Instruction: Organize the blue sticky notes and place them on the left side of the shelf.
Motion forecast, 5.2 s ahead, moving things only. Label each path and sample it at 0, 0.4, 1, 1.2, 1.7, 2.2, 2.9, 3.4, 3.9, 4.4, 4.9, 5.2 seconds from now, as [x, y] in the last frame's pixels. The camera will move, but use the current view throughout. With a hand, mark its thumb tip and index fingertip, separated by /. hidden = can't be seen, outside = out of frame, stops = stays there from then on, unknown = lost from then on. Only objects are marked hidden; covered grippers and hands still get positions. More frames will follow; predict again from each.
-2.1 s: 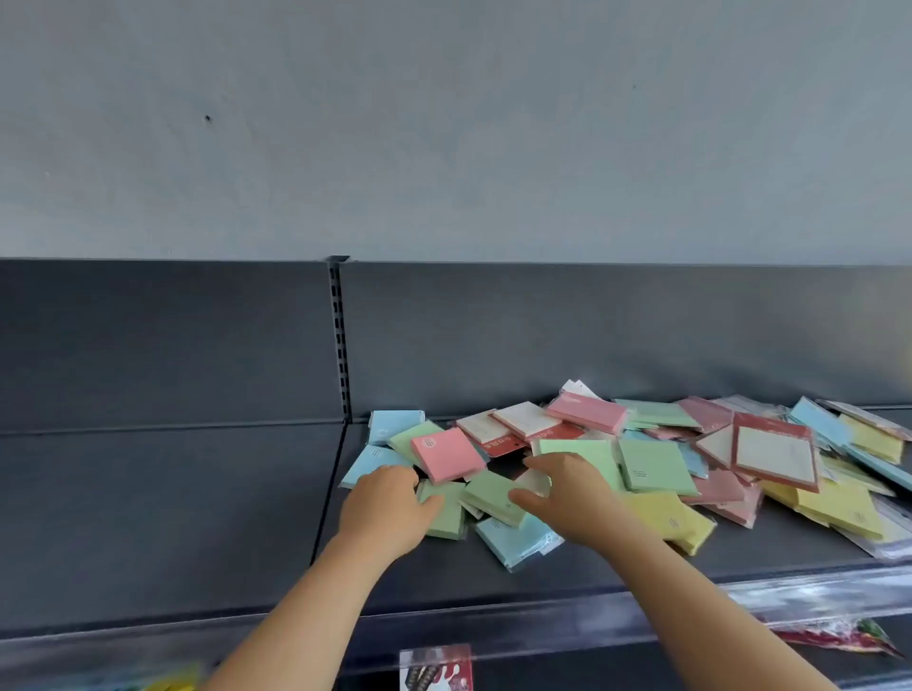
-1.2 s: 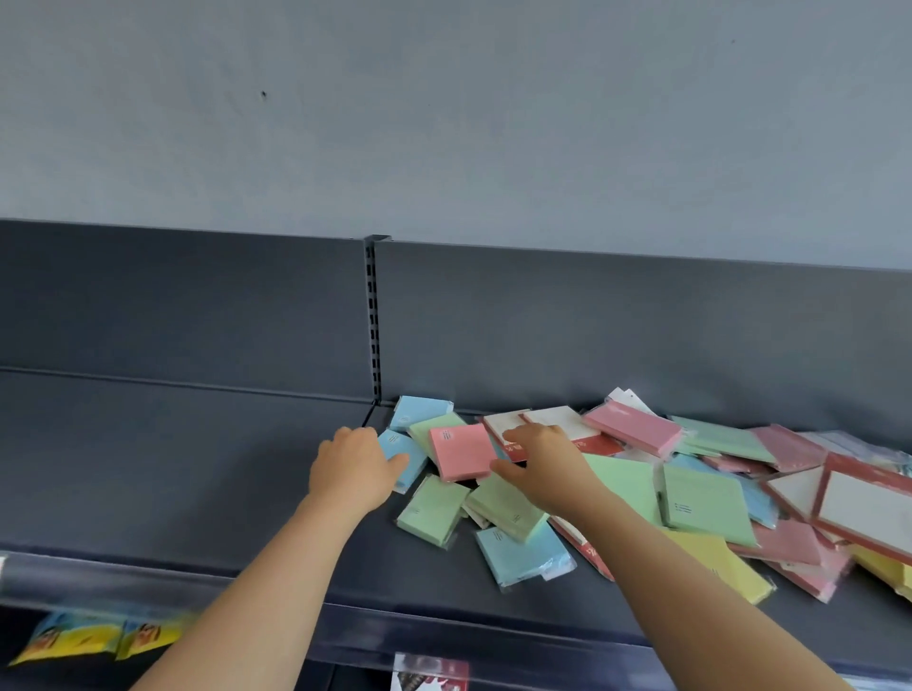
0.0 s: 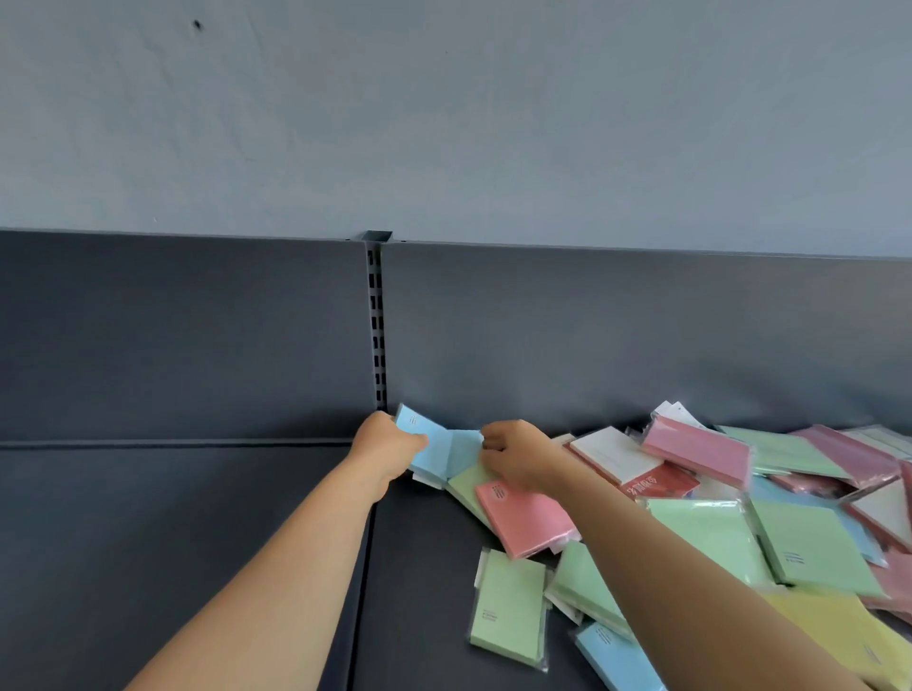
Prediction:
blue sticky note packs: [429, 445] [440, 430] [390, 446] [350, 462] [193, 522] outside outside outside outside outside outside hidden
left hand: [422, 442]/[414, 441] [424, 432]/[423, 399] [347, 454]/[355, 429] [293, 477]/[295, 447] [69, 629]/[100, 542] outside outside outside outside outside outside outside
right hand: [497, 455]/[504, 462] [477, 445]/[461, 431] [410, 460]/[419, 434] [378, 480]/[384, 454] [172, 578]/[188, 517] outside outside outside outside outside outside outside

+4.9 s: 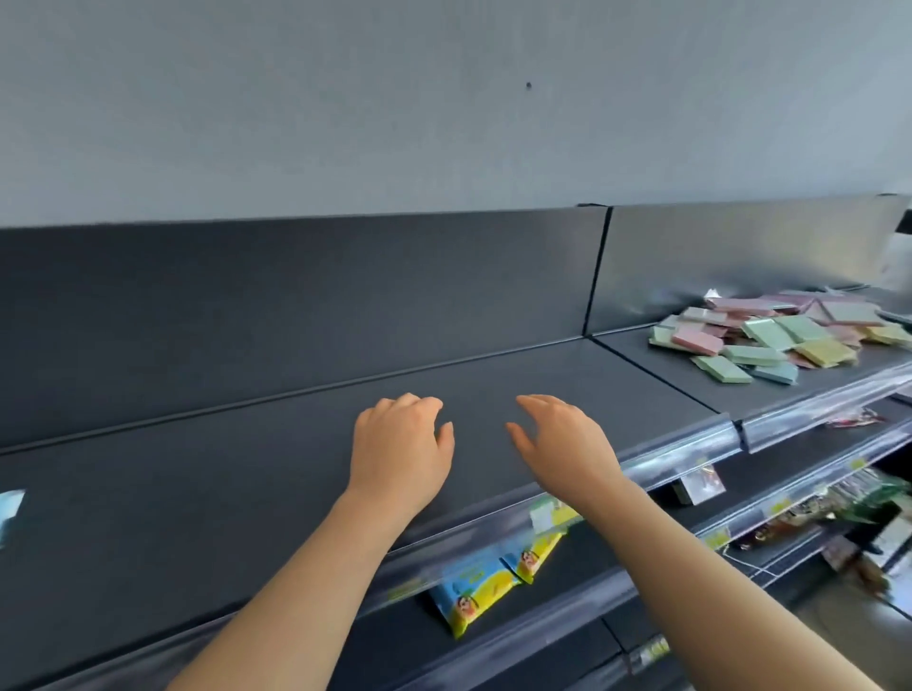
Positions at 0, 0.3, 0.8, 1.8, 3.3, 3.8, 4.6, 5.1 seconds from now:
small green sticky note packs: [752, 355] [752, 355] [752, 355] [755, 353] [692, 326] [679, 326] [661, 329] [533, 393]
left hand: [447, 415]/[438, 406] [607, 399]/[592, 386] [693, 360]/[679, 355] [729, 372]/[685, 356] [672, 334]/[647, 317] [661, 326]/[655, 318] [660, 331]/[630, 326] [514, 402]/[520, 394]
right hand: [515, 417]/[525, 410] [674, 409]/[678, 402] [771, 369]/[769, 370] [763, 360]/[753, 340] [706, 324]/[700, 314] [691, 327]/[677, 315] [662, 327]/[653, 334] [529, 388]/[517, 387]

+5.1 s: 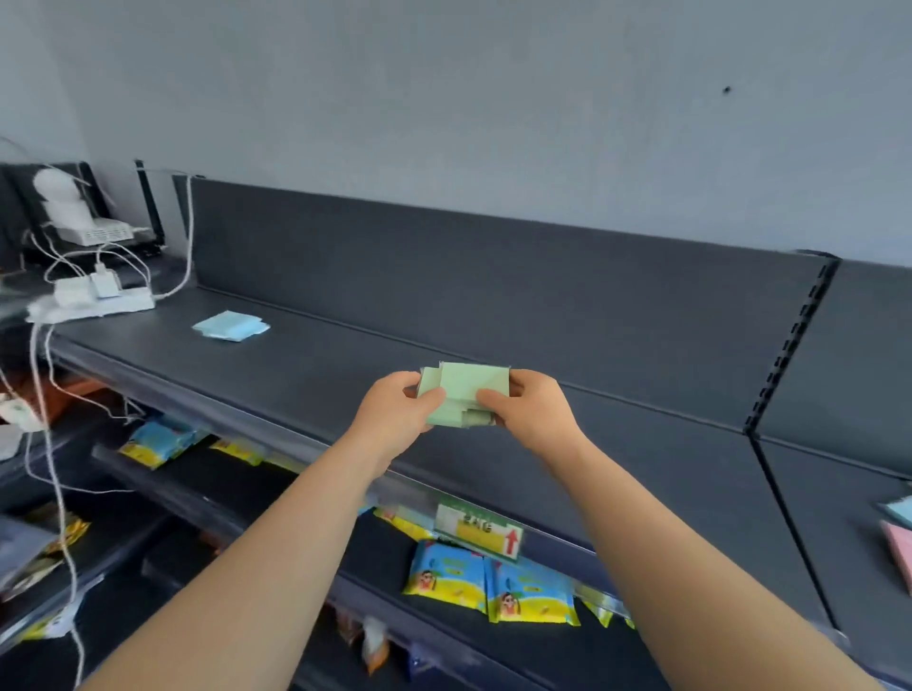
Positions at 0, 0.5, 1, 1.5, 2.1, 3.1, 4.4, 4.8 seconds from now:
small green sticky note packs: [465, 393] [317, 364] [302, 346] [297, 346] [276, 338] stops
left hand: [439, 389]/[444, 384] [279, 352]/[267, 353] [265, 332]/[264, 344] [263, 326]/[266, 338] [278, 318]/[296, 316] [681, 495]/[682, 490] outside outside
right hand: [481, 394]/[482, 392] [317, 372]/[323, 360] [295, 347]/[303, 343] [285, 345]/[294, 338] [318, 339]/[342, 325] [778, 588]/[808, 582] outside outside

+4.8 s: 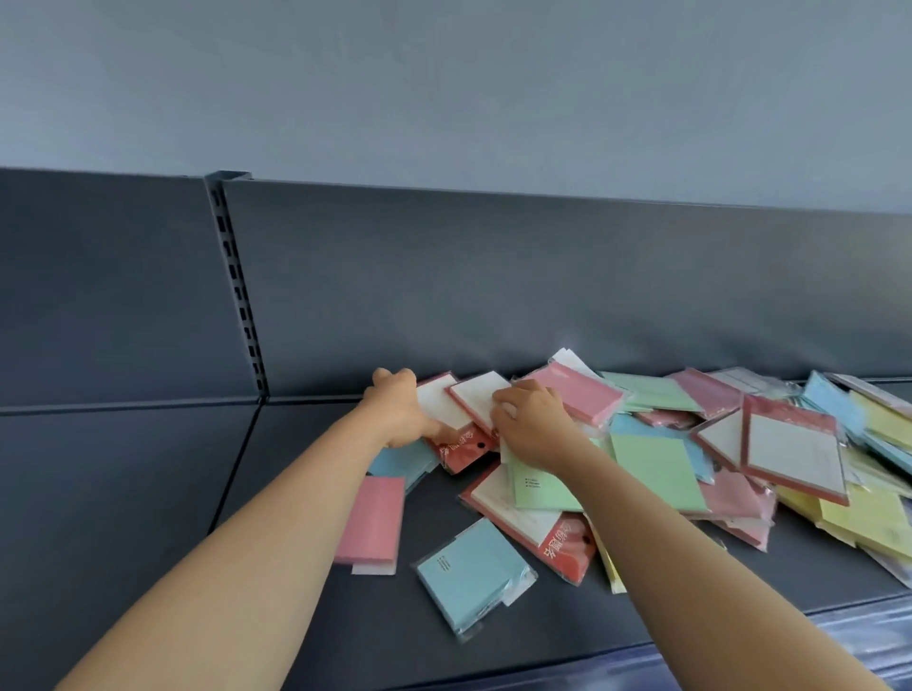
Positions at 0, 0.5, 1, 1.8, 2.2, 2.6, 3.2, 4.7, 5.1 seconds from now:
blue sticky note packs: [405, 462] [405, 462] [376, 433] [449, 553] [458, 570] [409, 535] outside outside outside
left hand: [464, 435]/[412, 382] [401, 423]/[342, 395] [377, 447]/[326, 421] [430, 582]/[401, 530] [436, 596]/[416, 522] [388, 564]/[352, 501] outside outside outside
right hand: [507, 404]/[498, 415] [472, 411]/[470, 389] [482, 427]/[460, 421] [494, 553]/[499, 540] [491, 587]/[499, 555] [455, 552]/[454, 501] outside outside outside

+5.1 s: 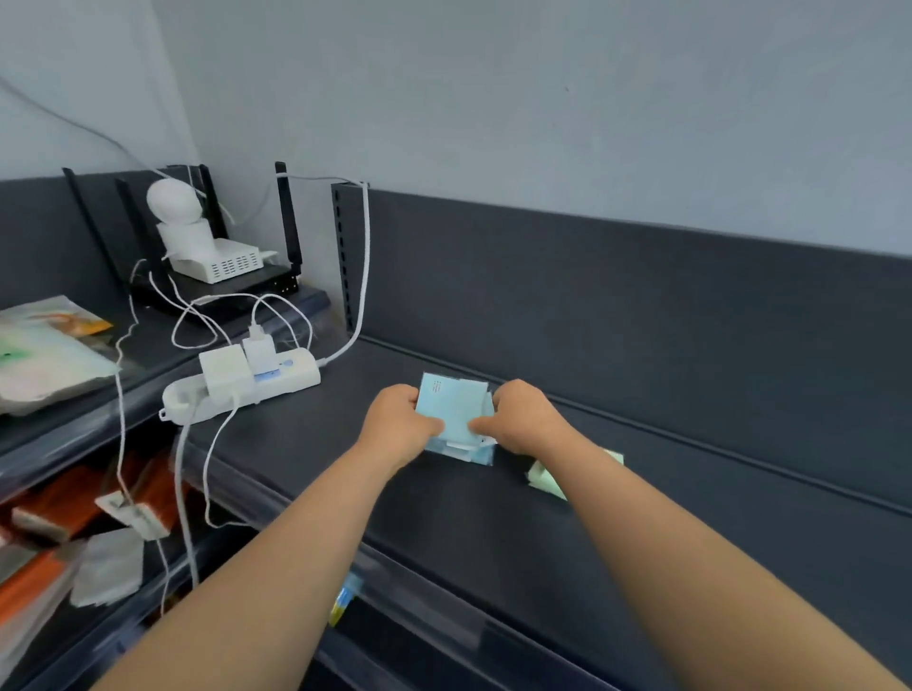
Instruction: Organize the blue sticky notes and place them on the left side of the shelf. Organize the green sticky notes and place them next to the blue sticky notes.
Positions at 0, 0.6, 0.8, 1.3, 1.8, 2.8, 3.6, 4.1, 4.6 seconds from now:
small green sticky note packs: [549, 479] [549, 479] [549, 479] [573, 468] [530, 448] [514, 438] stops
blue sticky note packs: [455, 409] [428, 402] [424, 399] stops
left hand: [435, 428]/[438, 412] [408, 412]/[408, 403] [406, 403]/[405, 396] [538, 449]/[524, 414] [505, 431]/[500, 430] outside unknown
right hand: [479, 425]/[504, 420] [437, 415]/[451, 424] [437, 409]/[458, 417] [568, 506]/[604, 456] [515, 479]/[552, 449] outside unknown

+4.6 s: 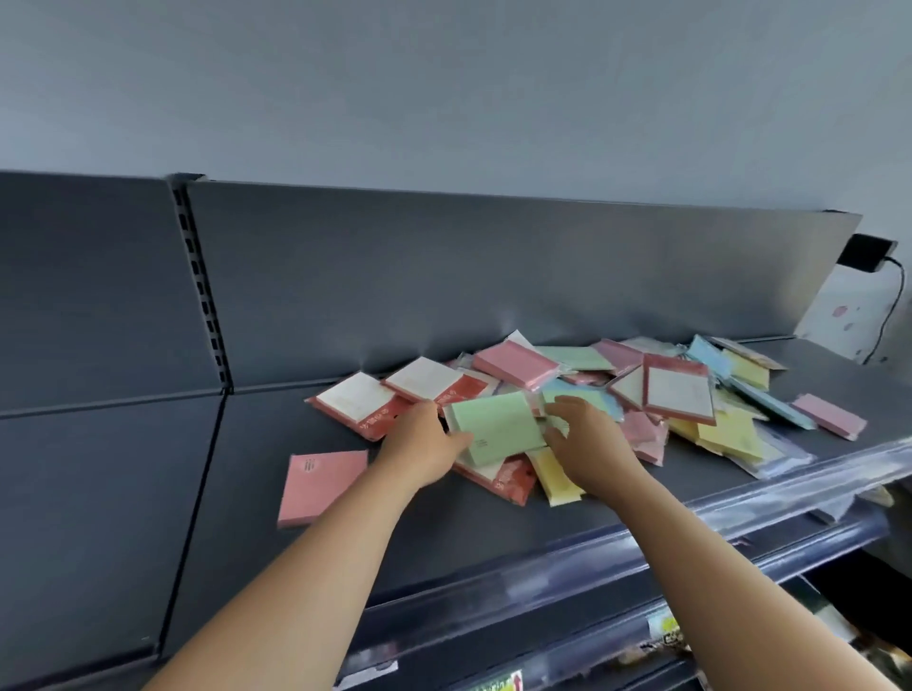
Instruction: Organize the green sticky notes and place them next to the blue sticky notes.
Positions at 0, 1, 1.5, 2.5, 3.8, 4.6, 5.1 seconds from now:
large green sticky note packs: [496, 426] [487, 417] [462, 433] [191, 474] hidden hidden hidden
left hand: [469, 434]/[445, 423] [419, 423]/[419, 410] [445, 442]/[413, 412] [202, 495]/[158, 433] unknown
right hand: [549, 423]/[545, 402] [536, 381]/[533, 355] [478, 417]/[478, 386] [247, 436]/[259, 397] outside outside outside

